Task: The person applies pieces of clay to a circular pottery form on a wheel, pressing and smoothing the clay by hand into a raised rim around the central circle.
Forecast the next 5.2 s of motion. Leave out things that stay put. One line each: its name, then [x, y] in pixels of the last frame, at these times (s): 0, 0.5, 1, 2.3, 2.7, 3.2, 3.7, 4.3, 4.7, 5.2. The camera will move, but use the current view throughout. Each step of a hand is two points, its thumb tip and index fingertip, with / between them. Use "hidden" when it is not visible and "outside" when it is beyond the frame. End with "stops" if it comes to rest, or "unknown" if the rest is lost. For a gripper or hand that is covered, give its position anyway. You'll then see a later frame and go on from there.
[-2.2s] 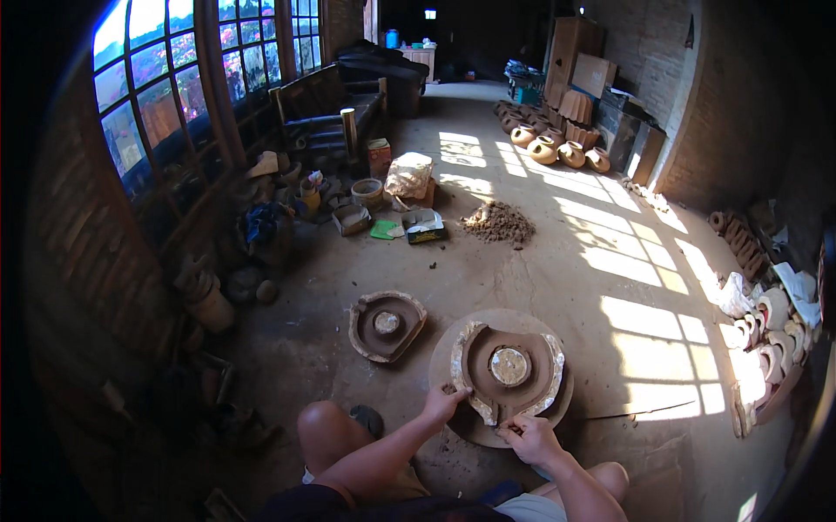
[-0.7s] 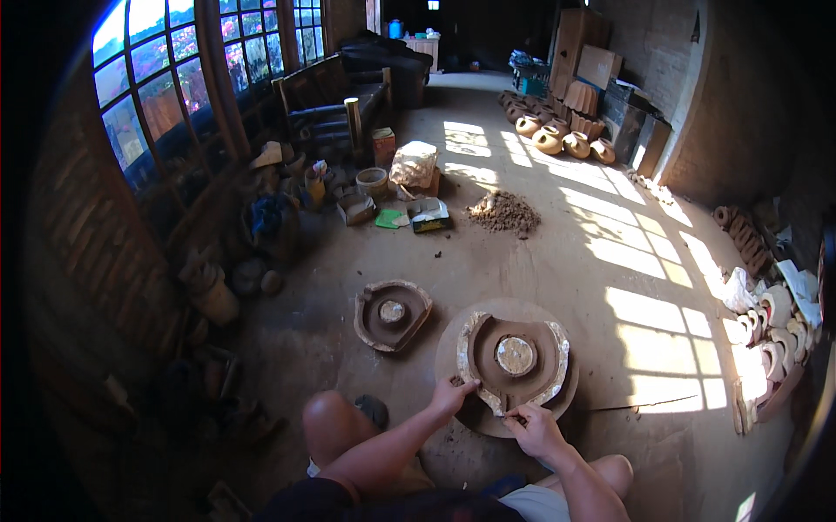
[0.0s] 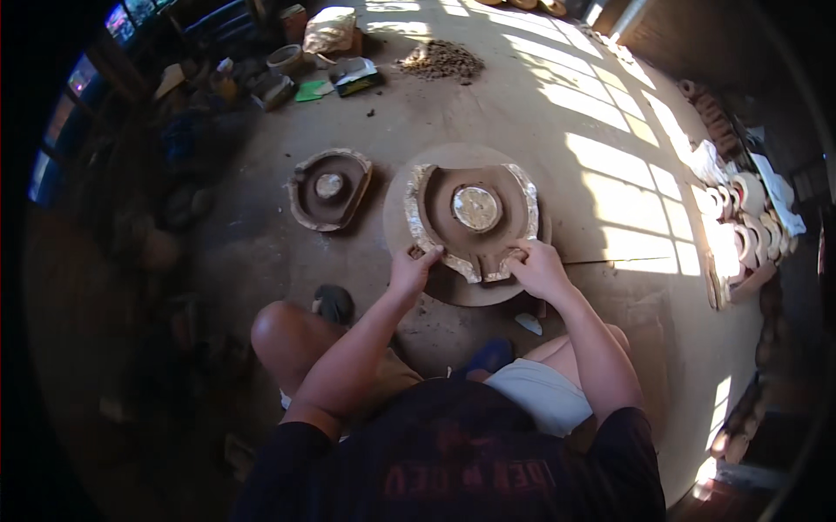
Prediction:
small lump of clay: [415, 252] [425, 257] [417, 250] [429, 261] [409, 242] [415, 246] stops
left hand: [442, 247]/[439, 244] [448, 251]/[445, 248] [436, 241]/[431, 240] [452, 256]/[447, 259] [434, 237]/[427, 238] [441, 242]/[436, 244] stops
right hand: [514, 259]/[511, 247] [488, 278]/[488, 258] [482, 249]/[481, 243] [476, 264]/[472, 254] [503, 263]/[498, 253] [514, 285]/[503, 256] [517, 279]/[503, 247] [491, 273]/[491, 254] [508, 262]/[494, 251] [517, 284]/[502, 254]

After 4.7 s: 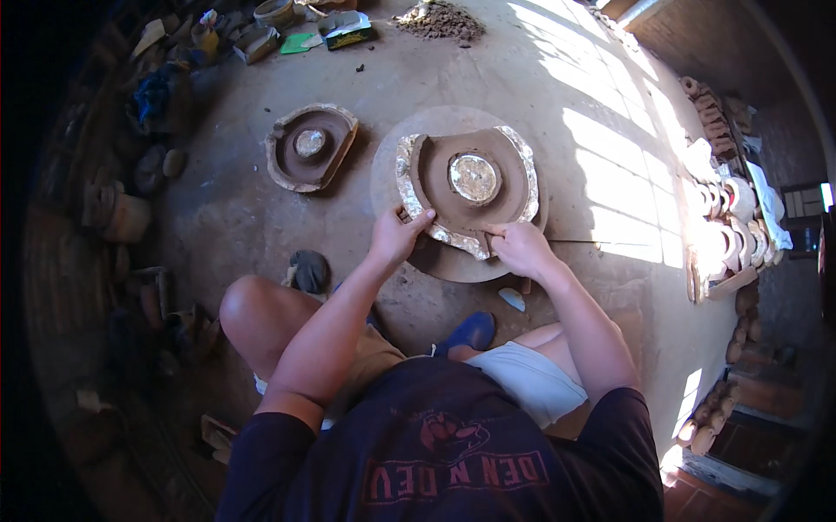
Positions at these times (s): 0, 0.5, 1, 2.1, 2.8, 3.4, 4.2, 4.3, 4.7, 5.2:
large clay-lined plaster mold: [470, 188] [469, 187] [466, 189] [469, 189] [468, 180] [451, 182] [451, 180] [452, 180] [449, 180] [437, 177]
round pottery wheel: [460, 196] [460, 196] [460, 196] [459, 198] [455, 198] [444, 197] [440, 195] [441, 195] [438, 194] [427, 190]
small lump of clay: [404, 215] [401, 215] [396, 211] [388, 190] [394, 224] [387, 215] [376, 198] [377, 196] [368, 178] [420, 249]
left hand: [432, 211]/[424, 212] [430, 211]/[423, 212] [428, 207]/[421, 209] [413, 188]/[399, 197] [413, 215]/[403, 232] [403, 207]/[394, 218] [394, 189]/[386, 199] [394, 187]/[386, 198] [386, 169]/[380, 180] [408, 208]/[437, 225]
right hand: [499, 238]/[485, 224] [508, 261]/[494, 228] [507, 252]/[493, 225] [499, 246]/[490, 219] [446, 226]/[436, 203] [416, 201]/[415, 194] [412, 185]/[418, 185] [413, 188]/[419, 189] [434, 221]/[440, 220] [427, 252]/[431, 228]

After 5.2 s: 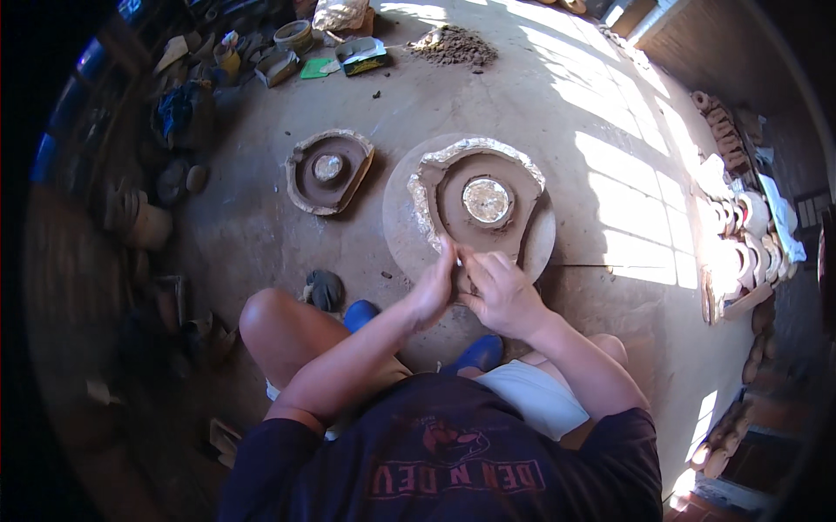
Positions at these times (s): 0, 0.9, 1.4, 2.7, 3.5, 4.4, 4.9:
large clay-lined plaster mold: [479, 202] [480, 204] [480, 203] [504, 207] stops
round pottery wheel: [469, 217] [471, 219] [468, 218] [493, 211] stops
small lump of clay: [461, 279] [480, 288] [480, 303] [425, 154] [441, 204] [475, 267] [514, 304]
left hand: [450, 235]/[477, 254] [461, 258]/[468, 281] [483, 273]/[491, 308] [433, 153]/[433, 155] [454, 206]/[438, 198] [488, 273]/[467, 257] [522, 313]/[504, 271]
right hand: [470, 283]/[475, 258] [489, 294]/[485, 283] [485, 308]/[492, 283] [526, 198]/[529, 196] [529, 201]/[533, 204] stops

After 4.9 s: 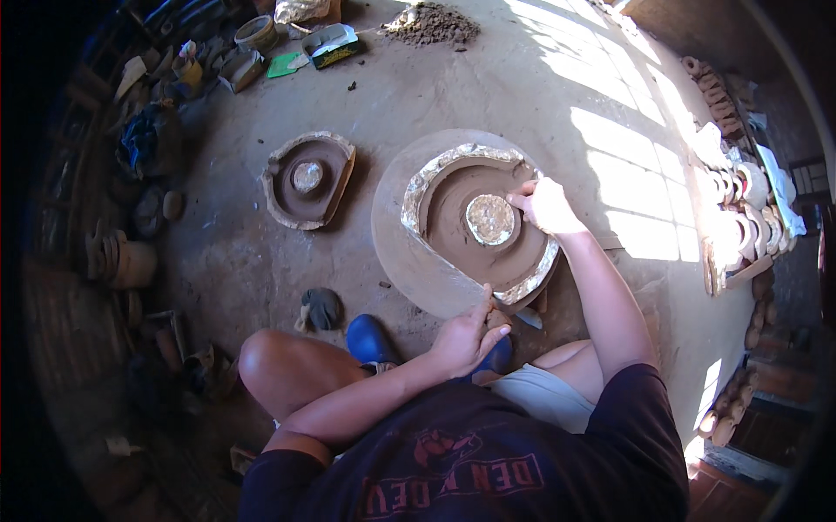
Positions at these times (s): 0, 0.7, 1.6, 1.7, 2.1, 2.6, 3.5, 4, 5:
small lump of clay: [495, 320] [425, 217] [396, 246] [406, 245] [416, 245] [411, 235] [401, 195] [402, 184] [423, 240]
left hand: [503, 329]/[484, 285] [437, 218]/[412, 189] [420, 242]/[407, 240] [420, 241]/[408, 239] [432, 246]/[417, 242] [426, 237]/[414, 233] [412, 198]/[404, 198] [414, 187]/[406, 184] [439, 242]/[422, 245]
right hand: [511, 201]/[516, 201] [516, 198]/[521, 198] [530, 214]/[535, 210] [523, 215]/[533, 201] [499, 206]/[517, 182] [478, 218]/[471, 186] [478, 228]/[456, 201] [483, 256]/[458, 239] [518, 278]/[529, 273]

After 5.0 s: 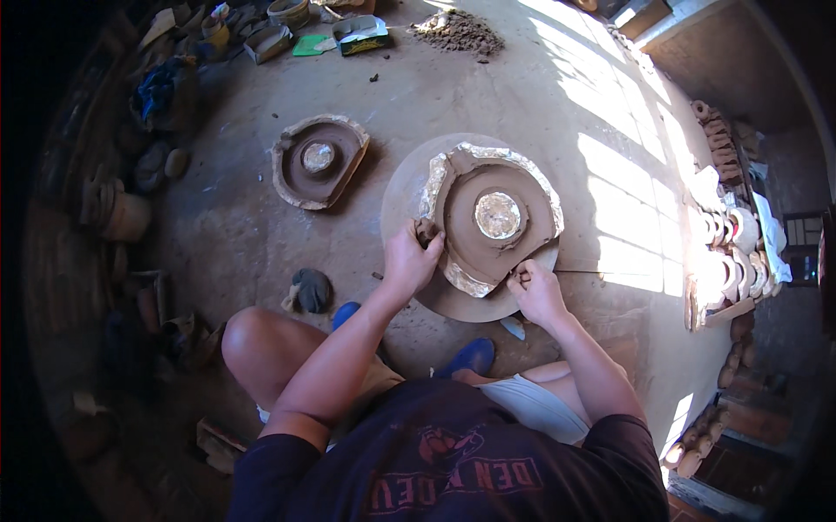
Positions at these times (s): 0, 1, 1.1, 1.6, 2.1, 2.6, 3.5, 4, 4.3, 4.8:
small lump of clay: [426, 231] [407, 197] [414, 199] [424, 218] [434, 251] [459, 262] [412, 208] [426, 246] [451, 278] [436, 227]
left hand: [441, 234]/[424, 236] [429, 200]/[409, 197] [434, 202]/[415, 198] [440, 224]/[417, 224] [449, 259]/[429, 260] [469, 269]/[450, 263] [419, 211]/[408, 207] [438, 252]/[422, 247] [461, 289]/[444, 281] [449, 240]/[437, 233]
right hand: [510, 281]/[520, 277] [525, 192]/[527, 189] [518, 189]/[520, 184] [511, 193]/[515, 190] [513, 196]/[514, 196] [513, 199]/[514, 199] [511, 210]/[513, 216] [512, 215]/[516, 224] [517, 221]/[518, 230] [522, 225]/[524, 235]

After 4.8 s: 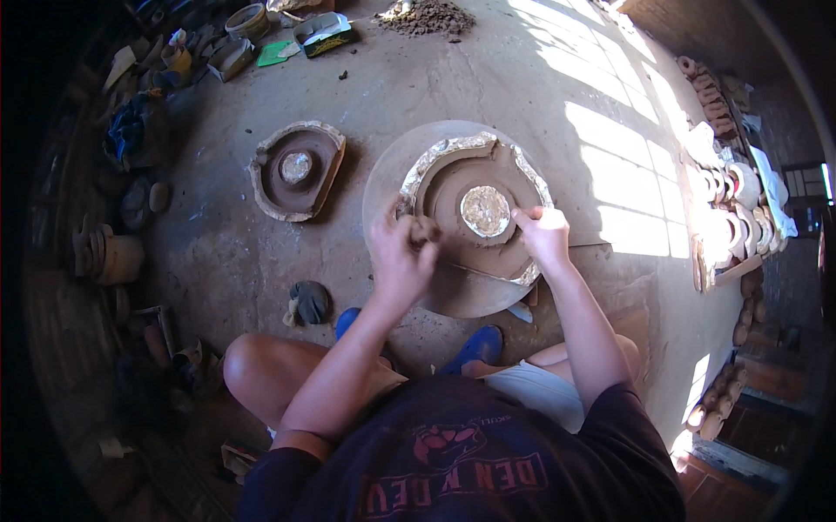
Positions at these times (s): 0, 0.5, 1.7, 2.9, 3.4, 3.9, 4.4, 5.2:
large clay-lined plaster mold: [479, 209] [480, 207] [470, 210] [469, 207] [471, 207] [479, 211] [475, 213] [452, 182]
small lump of clay: [422, 231] [415, 250] [423, 263] [402, 243] [400, 240] [414, 276] [545, 340] hidden
left hand: [438, 242]/[424, 236] [428, 256]/[415, 246] [445, 260]/[444, 266] [412, 244]/[401, 236] [411, 241]/[398, 225] [424, 274]/[418, 269] [448, 266]/[413, 236] [441, 156]/[431, 115]
right hand: [515, 212]/[519, 223] [515, 223]/[522, 242] [483, 277]/[489, 276] [506, 212]/[511, 192] [477, 196]/[479, 166] [461, 295]/[466, 261] [539, 349]/[536, 332] [567, 498]/[555, 502]

